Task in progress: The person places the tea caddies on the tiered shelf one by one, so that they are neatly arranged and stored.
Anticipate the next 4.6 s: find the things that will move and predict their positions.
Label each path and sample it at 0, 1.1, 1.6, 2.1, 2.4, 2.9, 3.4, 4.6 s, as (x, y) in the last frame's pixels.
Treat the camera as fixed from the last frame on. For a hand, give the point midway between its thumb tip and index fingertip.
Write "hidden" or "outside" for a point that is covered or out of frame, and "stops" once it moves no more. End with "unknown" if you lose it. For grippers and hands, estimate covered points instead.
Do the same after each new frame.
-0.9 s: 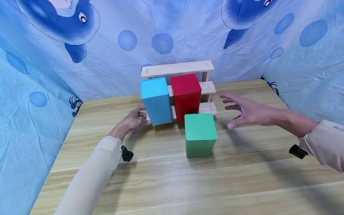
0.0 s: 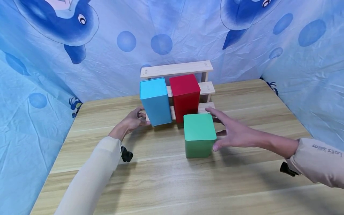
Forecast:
green tea caddy: (199, 136) (200, 136) (200, 136) (204, 133) (210, 129) (219, 118) (225, 109) (219, 98)
right hand: (206, 127) (200, 130) (200, 130) (205, 126) (212, 122) (223, 111) (230, 100) (223, 87)

